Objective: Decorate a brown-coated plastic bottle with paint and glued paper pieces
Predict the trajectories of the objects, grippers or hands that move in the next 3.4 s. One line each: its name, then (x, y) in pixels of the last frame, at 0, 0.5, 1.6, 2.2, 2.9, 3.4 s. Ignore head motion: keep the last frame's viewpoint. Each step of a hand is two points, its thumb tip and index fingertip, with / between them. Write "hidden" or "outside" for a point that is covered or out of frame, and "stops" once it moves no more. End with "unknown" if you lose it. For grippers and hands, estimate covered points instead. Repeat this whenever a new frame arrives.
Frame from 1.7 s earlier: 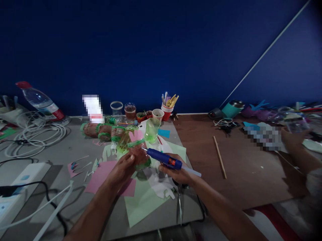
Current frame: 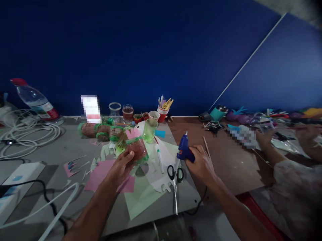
blue hot glue gun: (184, 149) (202, 149) (179, 151) (177, 147) (180, 150) (180, 150)
wooden stick: (208, 152) (208, 152) (200, 157) (195, 155) stops
right hand: (188, 157)/(186, 149) (197, 153)/(201, 152) (182, 158)/(179, 150) (178, 159)/(172, 157) (166, 159)/(158, 156) (161, 152)/(161, 152)

